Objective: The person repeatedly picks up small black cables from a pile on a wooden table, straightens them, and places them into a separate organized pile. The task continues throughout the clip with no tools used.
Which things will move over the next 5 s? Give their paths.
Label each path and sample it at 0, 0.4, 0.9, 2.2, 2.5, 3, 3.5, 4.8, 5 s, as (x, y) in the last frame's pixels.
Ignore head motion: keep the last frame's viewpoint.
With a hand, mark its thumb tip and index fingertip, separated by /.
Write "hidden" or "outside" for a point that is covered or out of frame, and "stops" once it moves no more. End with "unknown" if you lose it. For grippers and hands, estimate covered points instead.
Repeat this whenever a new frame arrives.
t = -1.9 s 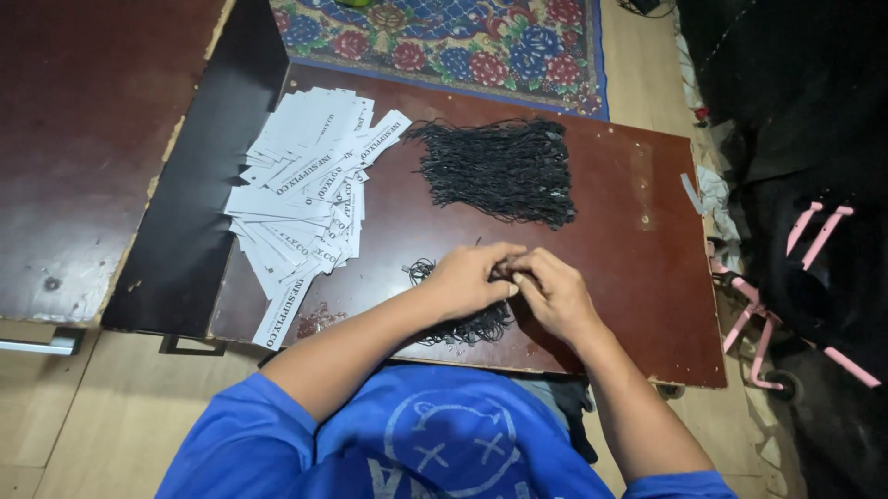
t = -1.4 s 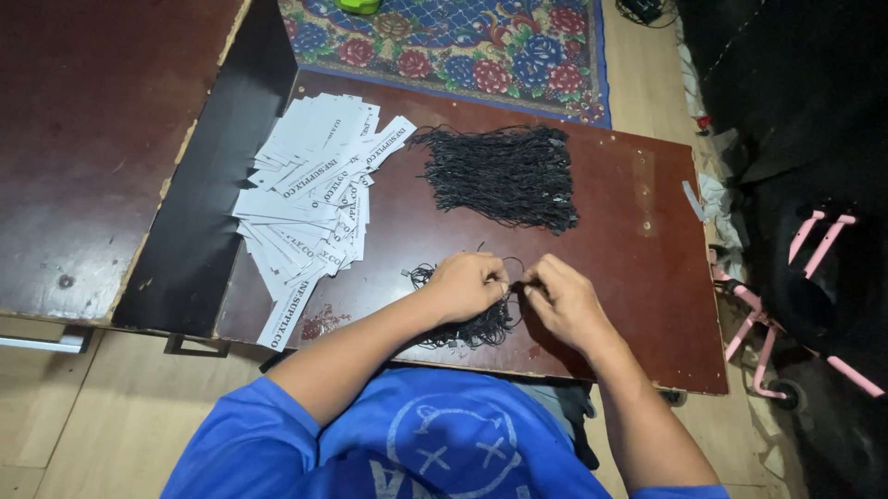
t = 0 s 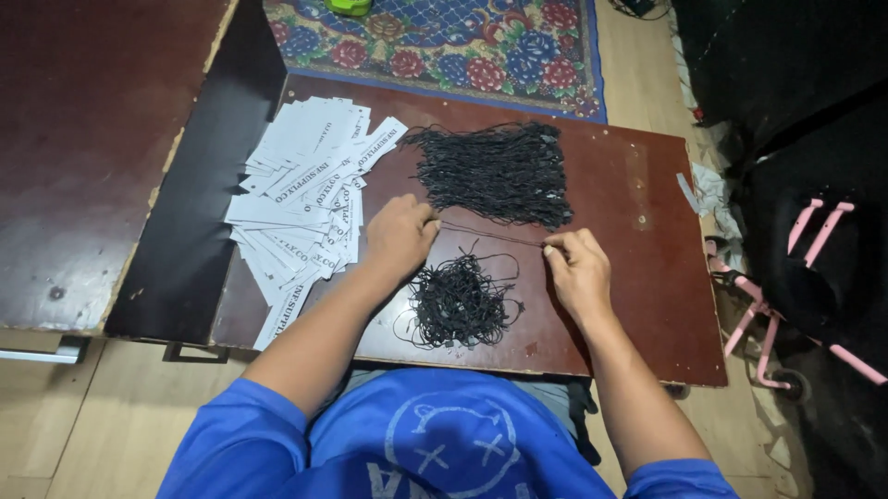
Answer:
thin black cable: hidden hidden hidden hidden hidden (478, 267) (480, 263) (521, 252) (517, 248)
left hand: (438, 225)/(431, 223) (443, 221)/(433, 226) (440, 218)/(431, 220) (429, 229)/(430, 225) (430, 227)/(436, 212) (472, 288)/(460, 272) (453, 280)/(457, 269) (491, 265)/(498, 266) (472, 249)/(478, 249)
right hand: (549, 249)/(548, 241) (550, 247)/(548, 239) (550, 248)/(549, 240) (556, 254)/(551, 242) (555, 252)/(553, 235) (490, 272)/(485, 265) (498, 262)/(503, 265) (562, 238)/(558, 231) (568, 245)/(565, 239)

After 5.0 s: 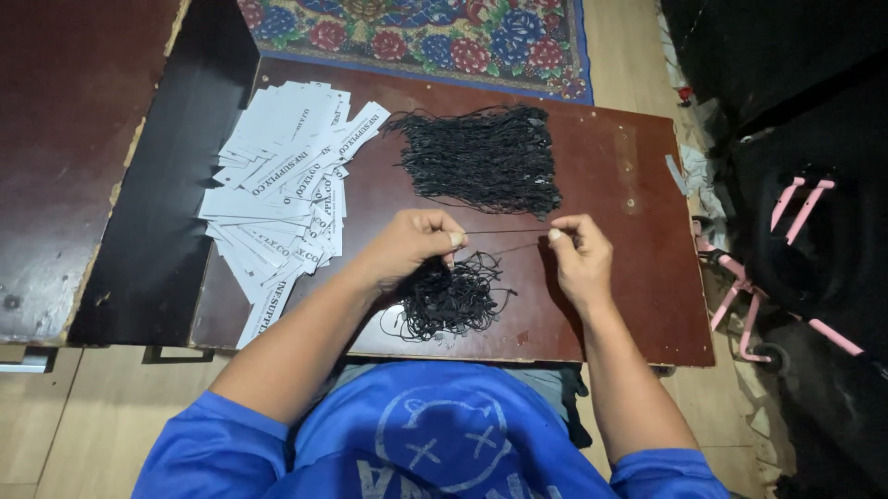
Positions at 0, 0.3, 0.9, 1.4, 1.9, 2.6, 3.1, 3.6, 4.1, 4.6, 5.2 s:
thin black cable: (505, 236) (500, 231) (506, 259) (481, 224) (482, 222) (482, 221) (481, 212) (483, 208) hidden hidden hidden
left hand: (460, 238)/(465, 238) (450, 237)/(463, 224) (502, 266)/(503, 266) (427, 216)/(418, 214) (406, 205)/(409, 203) (416, 223)/(414, 228) (413, 220)/(419, 207) (415, 212)/(423, 198) (440, 221)/(451, 212) (456, 252)/(459, 251) (455, 252)/(458, 248)
right hand: (557, 231)/(554, 225) (563, 231)/(562, 223) (521, 240)/(516, 232) (540, 233)/(538, 226) (557, 233)/(552, 219) (551, 241)/(540, 235) (547, 240)/(541, 225) (548, 238)/(544, 220) (520, 245)/(514, 228) (455, 293)/(457, 290) (490, 282)/(484, 280)

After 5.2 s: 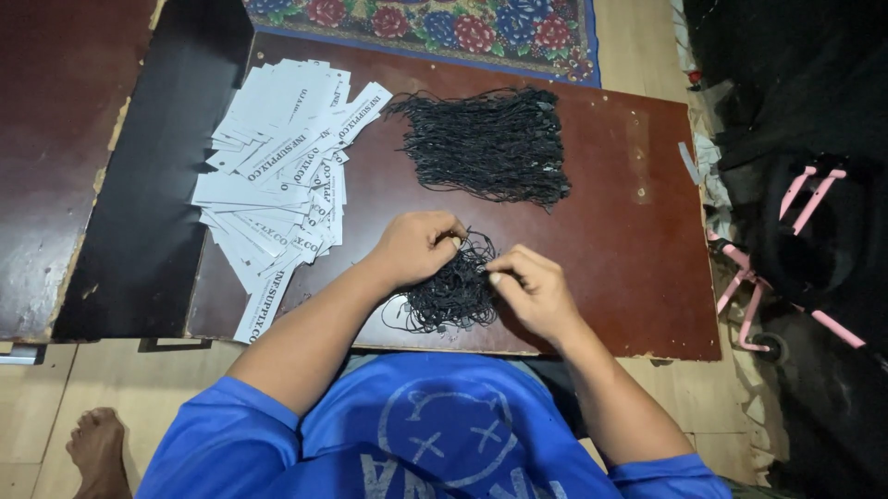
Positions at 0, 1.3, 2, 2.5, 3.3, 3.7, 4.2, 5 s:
thin black cable: (476, 263) (505, 249) (499, 209) (487, 214) (485, 205) (486, 199) hidden hidden
left hand: (458, 242)/(461, 237) (459, 257)/(457, 267) (445, 207)/(446, 208) (409, 197)/(414, 189) (414, 211)/(418, 201) (460, 238)/(461, 221) (444, 218)/(457, 204) (468, 271)/(465, 249)
right hand: (494, 273)/(488, 271) (554, 240)/(551, 234) (563, 218)/(561, 214) (566, 219)/(562, 212) (556, 233)/(550, 223) (528, 244)/(524, 234) (530, 241)/(523, 230) (514, 266)/(519, 267)

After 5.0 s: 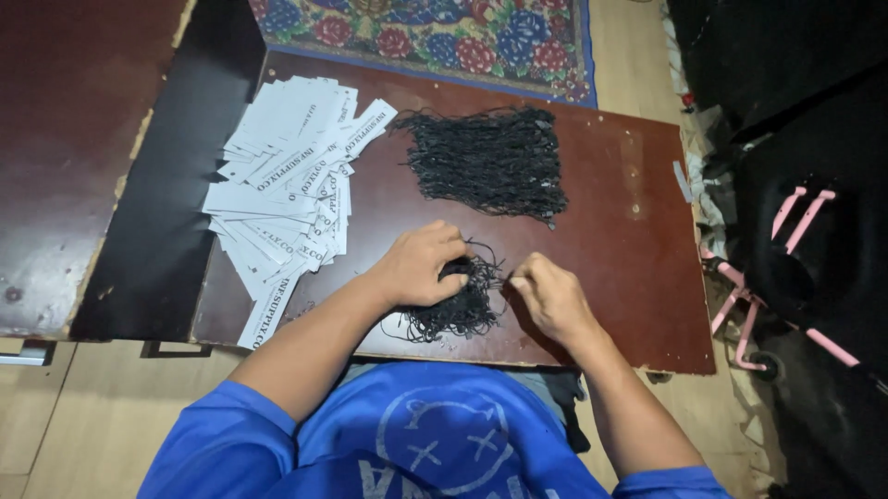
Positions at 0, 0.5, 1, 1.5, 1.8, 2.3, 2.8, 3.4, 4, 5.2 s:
thin black cable: (494, 280) (527, 255) (483, 231) (483, 223) (484, 228) (486, 222) (487, 219) (491, 210) hidden hidden
thin black cable: hidden hidden hidden hidden hidden hidden hidden hidden (439, 242) (505, 241)
left hand: (469, 281)/(465, 260) (485, 275)/(481, 280) (430, 219)/(420, 218) (410, 229)/(409, 226) (414, 224)/(412, 228) (413, 217)/(420, 214) (427, 228)/(429, 211) (438, 227)/(433, 202) (429, 241)/(437, 227) (428, 251)/(428, 249)
right hand: (513, 277)/(517, 278) (579, 238)/(573, 232) (538, 242)/(537, 235) (552, 245)/(540, 237) (553, 249)/(545, 242) (553, 246)/(548, 238) (542, 251)/(542, 234) (533, 249)/(542, 225) (449, 256)/(455, 250) (594, 219)/(587, 214)

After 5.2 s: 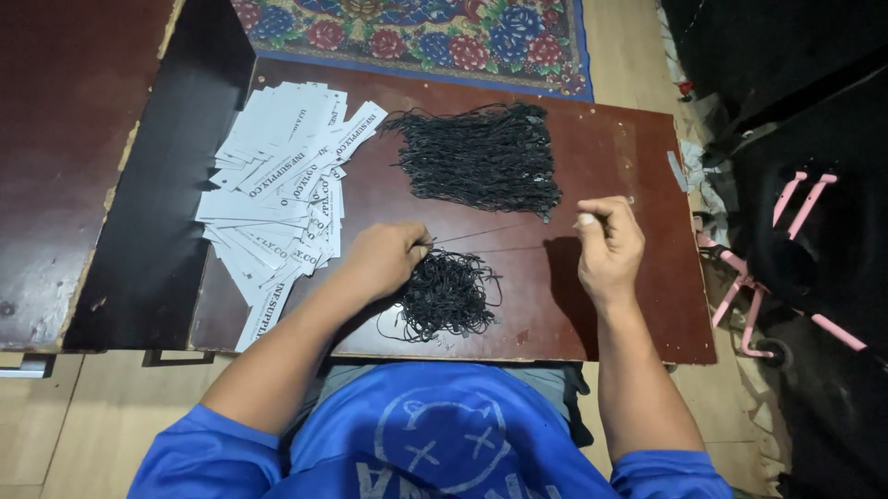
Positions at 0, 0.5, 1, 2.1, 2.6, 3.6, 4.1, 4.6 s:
thin black cable: (499, 237) (503, 249) (507, 245) (481, 218) (475, 217) (478, 215) (479, 208) hidden
left hand: (424, 250)/(424, 248) (417, 236)/(421, 232) (401, 237)/(411, 229) (421, 216)/(411, 213) (399, 215)/(402, 213) (417, 222)/(416, 206) (429, 222)/(418, 193) (446, 242)/(441, 221)
right hand: (588, 212)/(581, 207) (602, 215)/(601, 207) (628, 224)/(633, 214) (542, 231)/(542, 224) (550, 237)/(540, 227) (542, 238)/(540, 226) (535, 237)/(542, 217) (484, 287)/(506, 288)

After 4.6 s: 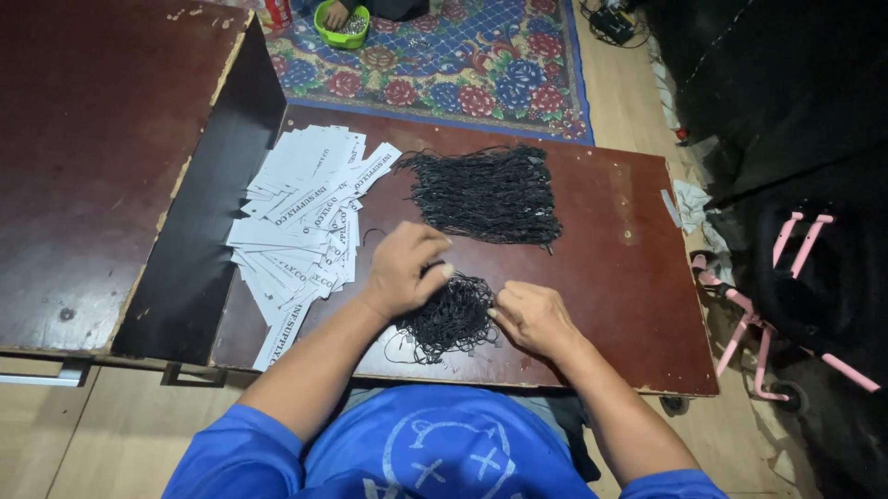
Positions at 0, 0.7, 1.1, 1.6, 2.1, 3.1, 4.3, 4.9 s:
thin black cable: (484, 310) (488, 301) (495, 291) (499, 285) (519, 289) (506, 252) (490, 257) (480, 257)
left hand: (453, 268)/(449, 249) (473, 302)/(465, 294) (498, 308)/(499, 271) (485, 304)/(476, 310) (510, 318)/(512, 312) (469, 250)/(476, 258) (442, 258)/(429, 262) (424, 241)/(412, 246)
right hand: (488, 312)/(509, 313) (495, 307)/(515, 307) (501, 291)/(501, 291) (513, 284)/(512, 283) (535, 271)/(535, 274) (554, 257)/(555, 257) (541, 263)/(544, 262) (542, 263)/(544, 261)

